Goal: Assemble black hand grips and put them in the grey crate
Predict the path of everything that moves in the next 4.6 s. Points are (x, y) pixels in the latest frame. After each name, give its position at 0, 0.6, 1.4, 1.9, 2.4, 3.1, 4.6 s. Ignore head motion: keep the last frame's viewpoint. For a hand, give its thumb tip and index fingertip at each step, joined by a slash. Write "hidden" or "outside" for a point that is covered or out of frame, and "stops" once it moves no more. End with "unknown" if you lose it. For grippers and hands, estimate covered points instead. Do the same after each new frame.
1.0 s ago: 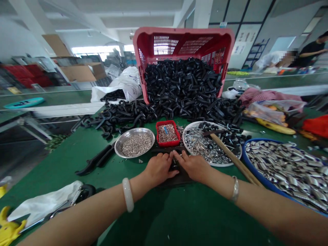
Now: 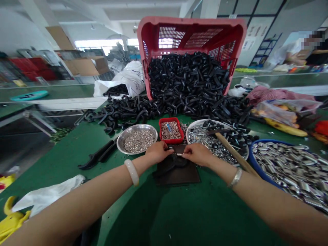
small blue-handled tool: (169, 128) (166, 125) (188, 144) (186, 142) (191, 132) (167, 126) (167, 126)
left hand: (174, 151)/(167, 149) (173, 150)/(167, 145) (173, 149)/(168, 146) (173, 149)/(168, 146) (172, 148)/(168, 145) (146, 141)/(145, 140) (170, 150)/(171, 149)
right hand: (183, 154)/(186, 154) (167, 130)/(169, 128) (180, 146)/(181, 148) (178, 144)/(179, 148) (180, 134)/(181, 136) unknown

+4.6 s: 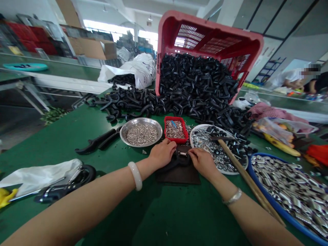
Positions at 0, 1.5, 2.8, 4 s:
black hand grip: (175, 161) (174, 161) (165, 165) (170, 161)
left hand: (176, 148)/(175, 148) (176, 147)/(174, 149) (164, 145)/(164, 145) (170, 150)/(168, 149)
right hand: (191, 153)/(188, 154) (181, 149)/(180, 151) (165, 159)/(164, 163) (180, 156)/(178, 156)

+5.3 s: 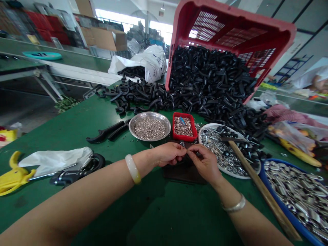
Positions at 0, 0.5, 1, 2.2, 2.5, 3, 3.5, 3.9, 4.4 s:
left hand: (190, 151)/(186, 155) (179, 144)/(180, 145) (177, 147)/(177, 147) (185, 152)/(196, 147) (185, 151)/(195, 146) (181, 149)/(191, 146) (160, 156)/(161, 154) (159, 153)/(158, 153) (161, 153)/(159, 153)
right hand: (190, 152)/(188, 153) (187, 153)/(186, 154) (188, 154)/(187, 154) (200, 160)/(196, 156) (201, 164)/(196, 160) (200, 165)/(195, 159) stops

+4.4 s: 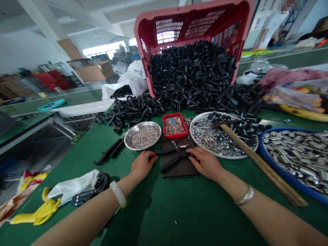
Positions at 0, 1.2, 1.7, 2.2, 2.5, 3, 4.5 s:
wooden-handled hammer: (253, 156) (253, 156) (253, 156) (253, 156) (253, 156) (251, 155) (225, 150)
left hand: (156, 157)/(155, 157) (178, 149)/(181, 139) (176, 150)/(183, 141) (176, 153)/(185, 145) (173, 151)/(181, 144) (178, 160)/(181, 149) (173, 162)/(172, 141)
right hand: (192, 157)/(186, 151) (192, 157)/(186, 151) (192, 157)/(186, 151) (192, 157)/(186, 151) (208, 147)/(205, 138) (247, 160)/(243, 153) (248, 189)/(237, 159)

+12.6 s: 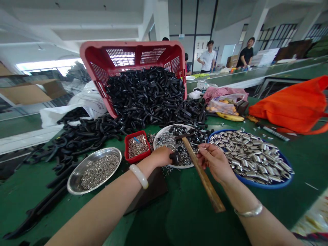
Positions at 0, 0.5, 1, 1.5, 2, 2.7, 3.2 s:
black hand grip: (172, 159) (164, 150) (167, 175) (169, 172) (166, 172) (148, 180) (150, 178)
small silver metal clip: (202, 148) (202, 150) (202, 152) (201, 153) (189, 156) (158, 167) (159, 167)
left hand: (171, 161)/(172, 159) (166, 156)/(166, 154) (164, 176)/(169, 170) (164, 173)/(168, 169) (164, 173)/(165, 167) (152, 163)/(155, 169) (154, 162)/(156, 169)
right hand: (200, 147)/(200, 146) (201, 150)/(201, 148) (199, 152)/(199, 150) (198, 153)/(199, 151) (184, 157)/(186, 152) (155, 170)/(157, 164) (157, 169)/(158, 165)

